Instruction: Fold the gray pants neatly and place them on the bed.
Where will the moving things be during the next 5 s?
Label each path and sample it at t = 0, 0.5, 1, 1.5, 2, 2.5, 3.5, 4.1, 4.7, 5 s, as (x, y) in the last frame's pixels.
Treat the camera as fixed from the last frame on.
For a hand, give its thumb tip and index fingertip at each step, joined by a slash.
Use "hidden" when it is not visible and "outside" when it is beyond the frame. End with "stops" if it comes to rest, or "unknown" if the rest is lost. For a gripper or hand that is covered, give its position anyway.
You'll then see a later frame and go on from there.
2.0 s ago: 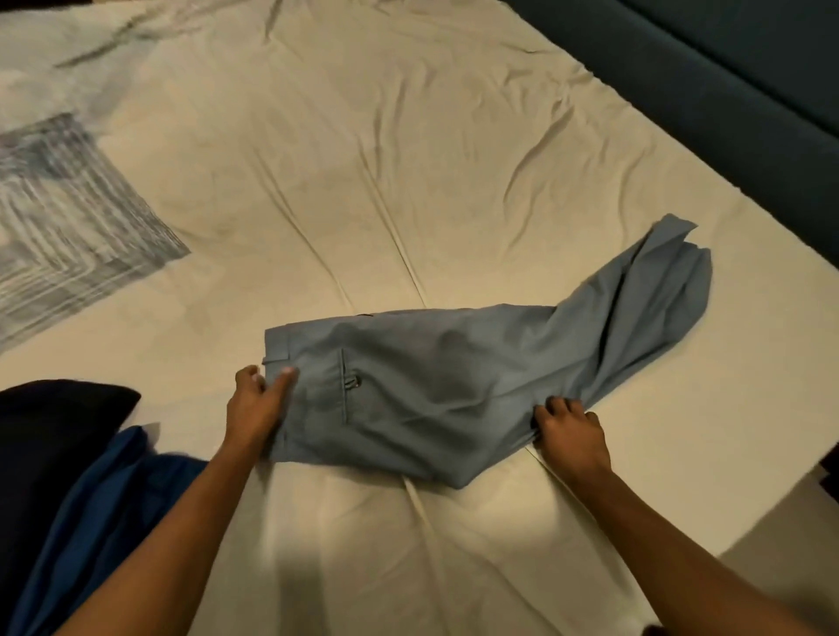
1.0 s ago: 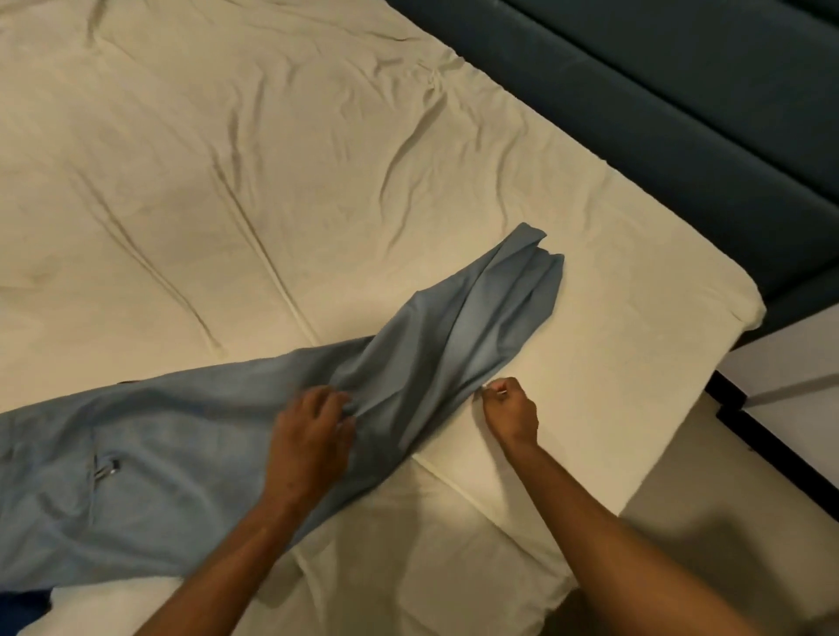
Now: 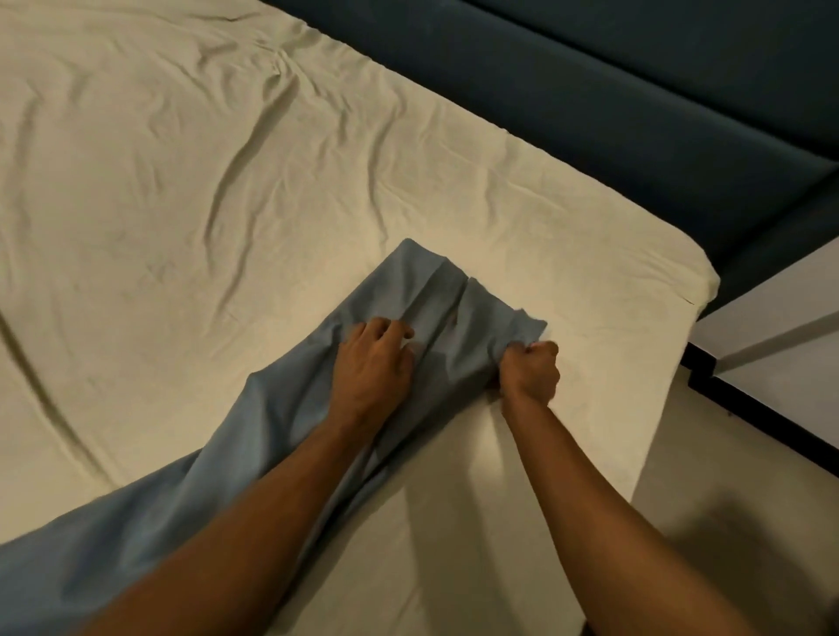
gray pants: (249, 439) (296, 387) (291, 398) (332, 461) (322, 481) (269, 505) (269, 488) (334, 454) (341, 453) (342, 462)
left hand: (411, 341)/(410, 332) (434, 310)/(426, 312) (438, 298)/(432, 301) (396, 277)/(390, 278) (386, 267)/(385, 269) (322, 220)/(325, 218) (306, 267)/(305, 245) (535, 292)/(580, 290) (529, 259)/(524, 256) (561, 295)/(547, 288)
right hand: (520, 343)/(526, 351) (532, 304)/(525, 304) (597, 353)/(588, 358) (530, 279)/(519, 276) (591, 369)/(591, 373) (586, 305)/(579, 307) (526, 321)/(525, 322) (545, 299)/(535, 293) (545, 321)/(570, 334) (556, 337)/(561, 350)

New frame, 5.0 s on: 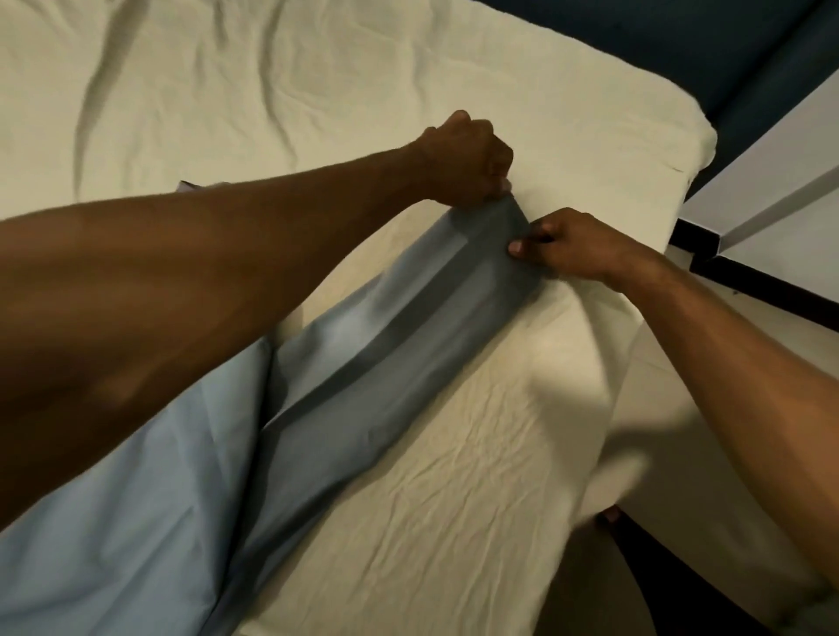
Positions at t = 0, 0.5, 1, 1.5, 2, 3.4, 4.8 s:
gray pants: (275, 433) (294, 429) (312, 450) (191, 476) (251, 468) (230, 442) (336, 428)
left hand: (505, 190)/(491, 184) (460, 213)/(466, 204) (433, 186)/(438, 169) (452, 323)/(421, 270) (218, 252)/(179, 211) (405, 373)/(405, 376) (469, 206)/(467, 201)
right hand: (507, 245)/(516, 260) (532, 258)/(552, 278) (502, 257)/(499, 224) (461, 258)/(482, 220) (285, 265)/(296, 256) (496, 236)/(489, 231) (557, 263)/(549, 274)

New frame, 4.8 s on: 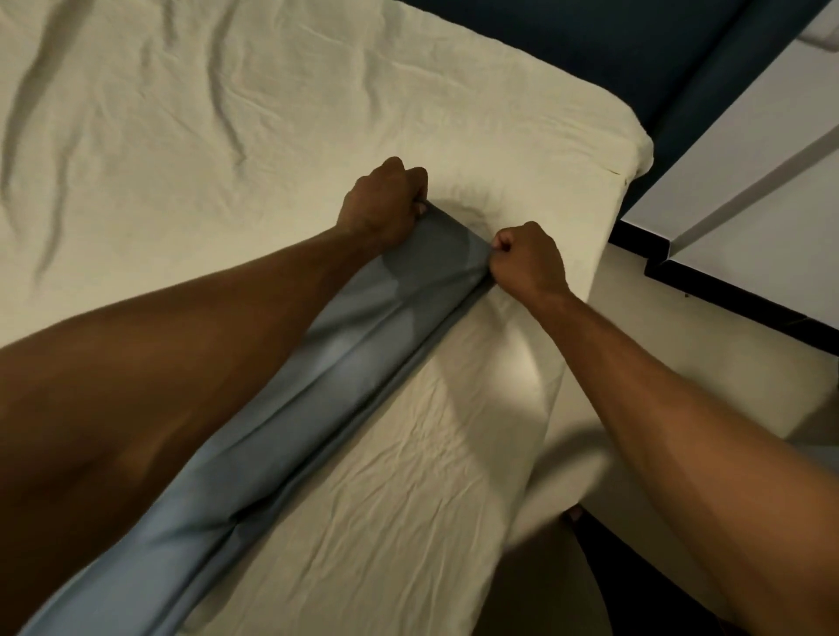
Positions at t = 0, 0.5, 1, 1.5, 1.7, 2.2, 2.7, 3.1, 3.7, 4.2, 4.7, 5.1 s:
gray pants: (282, 426) (186, 445) (41, 573) (49, 587) outside outside outside outside outside (43, 529) (149, 506) (153, 501)
left hand: (417, 202)/(416, 198) (362, 408)/(338, 383) (196, 496)/(207, 477) outside outside outside outside outside outside (41, 630)/(71, 589) outside/(20, 611) outside/(3, 633)
right hand: (502, 258)/(494, 268) (515, 251)/(512, 250) (325, 331)/(306, 296) (188, 414)/(207, 347) outside outside outside outside outside (109, 502)/(133, 496) (218, 450)/(221, 438) (230, 428)/(225, 425)

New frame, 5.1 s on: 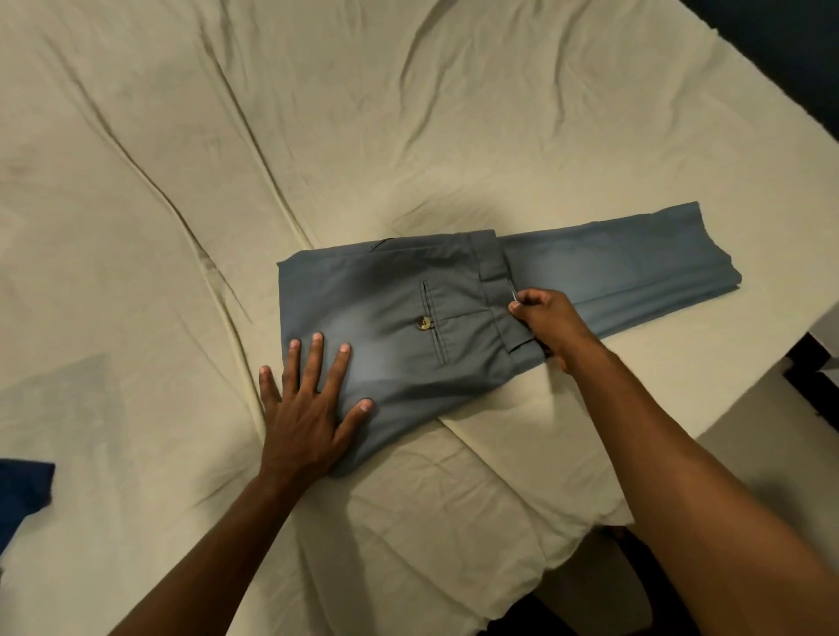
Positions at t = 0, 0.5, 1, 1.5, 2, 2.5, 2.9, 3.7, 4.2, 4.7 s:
gray pants: (452, 319) (459, 308) (465, 317) (413, 326) (360, 335) (374, 335) (372, 337) (381, 334) (420, 334) (446, 327)
left hand: (365, 399)/(342, 347) (362, 394)/(340, 350) (335, 340)/(299, 314) (250, 337)/(243, 354) (289, 384)/(250, 337) (353, 432)/(319, 367) (298, 367)/(255, 320) (318, 348)/(294, 290) (326, 342)/(302, 291) (346, 331)/(319, 284)
right hand: (509, 300)/(503, 297) (549, 277)/(543, 283) (544, 293)/(551, 293) (491, 310)/(493, 309) (422, 324)/(431, 319) (436, 313)/(443, 319) (440, 316)/(448, 322) (476, 304)/(476, 310) (561, 281)/(566, 294) (613, 277)/(616, 288)

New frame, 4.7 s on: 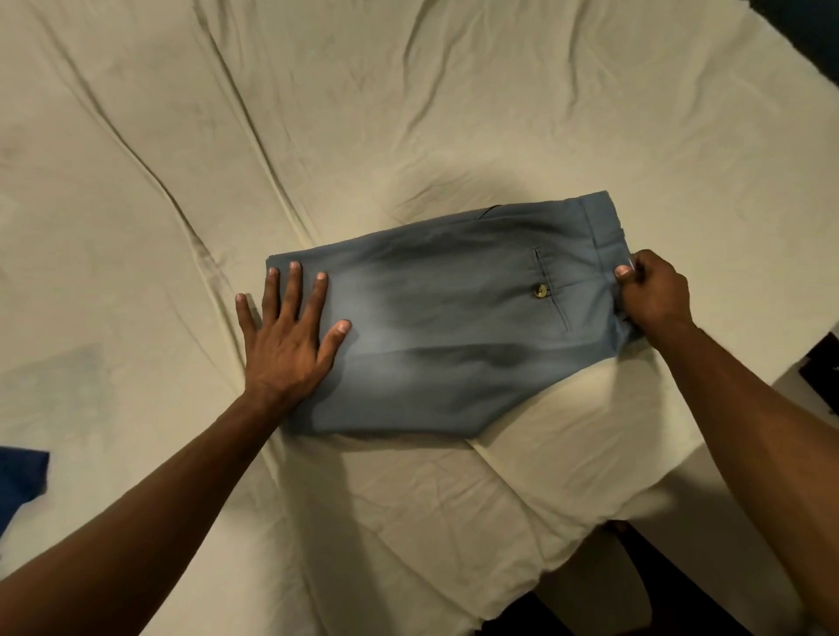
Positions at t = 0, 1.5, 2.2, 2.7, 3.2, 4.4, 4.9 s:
gray pants: (446, 319) (450, 323) (451, 321) (451, 319) (468, 297) (591, 213) (598, 210)
left hand: (342, 322)/(315, 273) (296, 291)/(276, 284) (332, 345)/(293, 313) (306, 318)/(297, 320) (311, 234)/(293, 252) (486, 100)/(455, 118) (544, 130)/(527, 101)
right hand: (623, 269)/(627, 280) (450, 274)/(466, 233) (576, 286)/(616, 253) (596, 279)/(608, 284) (642, 282)/(638, 276) (733, 298)/(729, 299) (741, 267)/(791, 255)

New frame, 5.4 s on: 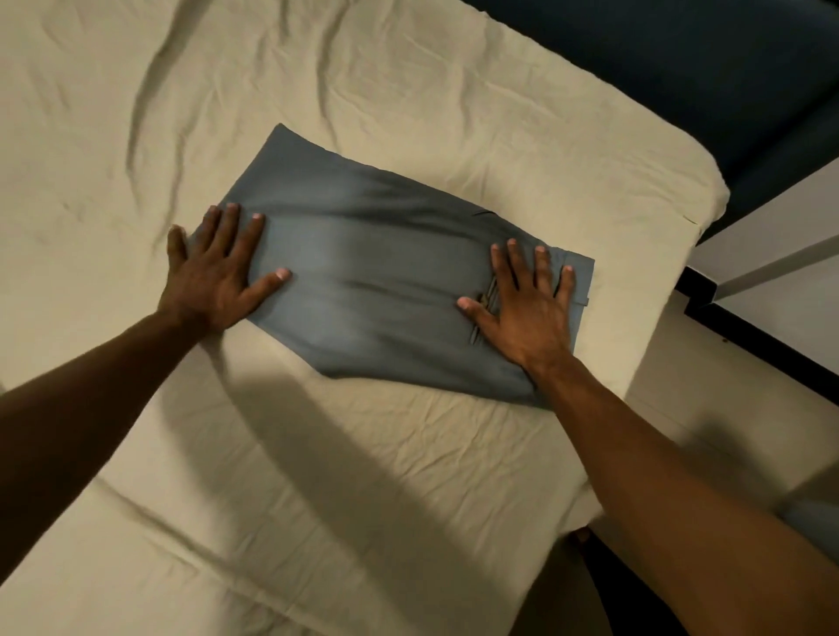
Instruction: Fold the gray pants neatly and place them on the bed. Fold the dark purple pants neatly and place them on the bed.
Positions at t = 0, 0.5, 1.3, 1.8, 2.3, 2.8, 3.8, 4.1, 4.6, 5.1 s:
gray pants: (391, 278) (395, 369) stops
left hand: (284, 269)/(256, 217) (231, 333)/(183, 295) outside unknown
right hand: (464, 298)/(501, 247) (476, 351)/(527, 307) outside unknown

